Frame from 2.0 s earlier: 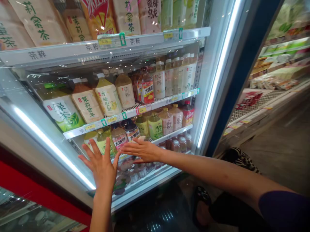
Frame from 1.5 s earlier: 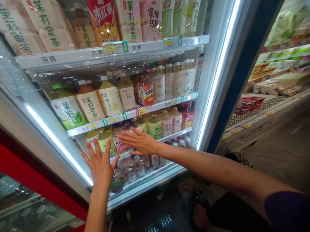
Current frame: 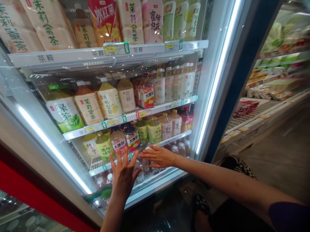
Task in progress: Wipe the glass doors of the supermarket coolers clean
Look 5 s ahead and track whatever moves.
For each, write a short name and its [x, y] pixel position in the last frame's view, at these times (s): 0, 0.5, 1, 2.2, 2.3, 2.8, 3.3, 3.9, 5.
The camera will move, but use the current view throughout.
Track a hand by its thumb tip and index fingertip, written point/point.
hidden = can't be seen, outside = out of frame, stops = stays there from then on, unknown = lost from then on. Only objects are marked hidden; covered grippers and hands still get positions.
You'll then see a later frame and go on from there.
white wiping tissue: [154, 148] [148, 145] hidden hidden [139, 105] [139, 131] [143, 137] hidden hidden
left hand: [137, 167]/[136, 151] [139, 160]/[141, 146] [128, 150]/[129, 137] [113, 153]/[106, 142] [114, 153]/[106, 142] [119, 153]/[108, 141] [120, 154]/[109, 141] [119, 156]/[108, 142] [155, 136]/[162, 117]
right hand: [148, 158]/[138, 152] [152, 147]/[151, 133] [145, 129]/[141, 110] [130, 145]/[114, 138] [126, 143]/[114, 124] [135, 147]/[128, 132] [137, 155]/[124, 142] [138, 141]/[133, 125] [159, 137]/[157, 124]

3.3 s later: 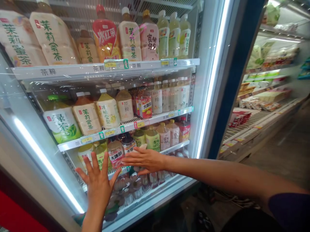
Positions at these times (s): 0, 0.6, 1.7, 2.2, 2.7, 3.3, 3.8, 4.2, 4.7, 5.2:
white wiping tissue: [141, 150] hidden hidden hidden hidden hidden [166, 98] [155, 94] [161, 111] [160, 116]
left hand: [118, 168]/[106, 154] [117, 170]/[106, 155] [154, 149]/[160, 131] [164, 94]/[169, 74] [162, 96]/[169, 74] [159, 97]/[166, 77] [168, 107]/[181, 79] [161, 107]/[177, 87] [163, 119]/[176, 106] [166, 128]/[176, 116]
right hand: [135, 169]/[122, 155] [136, 153]/[132, 138] [158, 150]/[156, 137] [171, 120]/[181, 95] [163, 109]/[176, 84] [159, 114]/[169, 91] [158, 118]/[170, 93] [175, 107]/[188, 83] [174, 115]/[180, 94] [175, 115]/[184, 93]

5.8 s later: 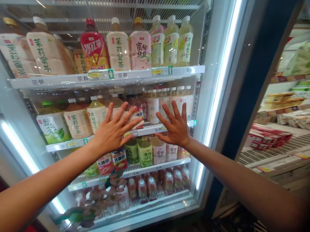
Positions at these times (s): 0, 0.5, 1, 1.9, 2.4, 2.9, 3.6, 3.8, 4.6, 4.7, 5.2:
white wiping tissue: [129, 121] [121, 138] [114, 143] [138, 128] [132, 131] [121, 114] [114, 142] [103, 120] [112, 111] [121, 121] [137, 124]
left hand: [134, 143]/[144, 127] [120, 154]/[129, 136] [114, 158]/[124, 139] [139, 146]/[152, 129] [132, 151]/[146, 136] [127, 140]/[138, 121] [116, 156]/[129, 141] [111, 144]/[117, 123] [118, 138]/[126, 117] [125, 143]/[135, 122] [138, 138]/[151, 120]

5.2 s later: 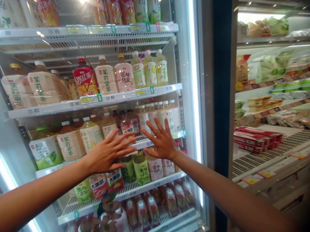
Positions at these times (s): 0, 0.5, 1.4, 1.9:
white wiping tissue: [124, 144] [104, 136] [118, 141] [127, 149]
left hand: [125, 158]/[136, 139] [106, 154]/[115, 135] [123, 169]/[131, 150] [131, 173]/[139, 153]

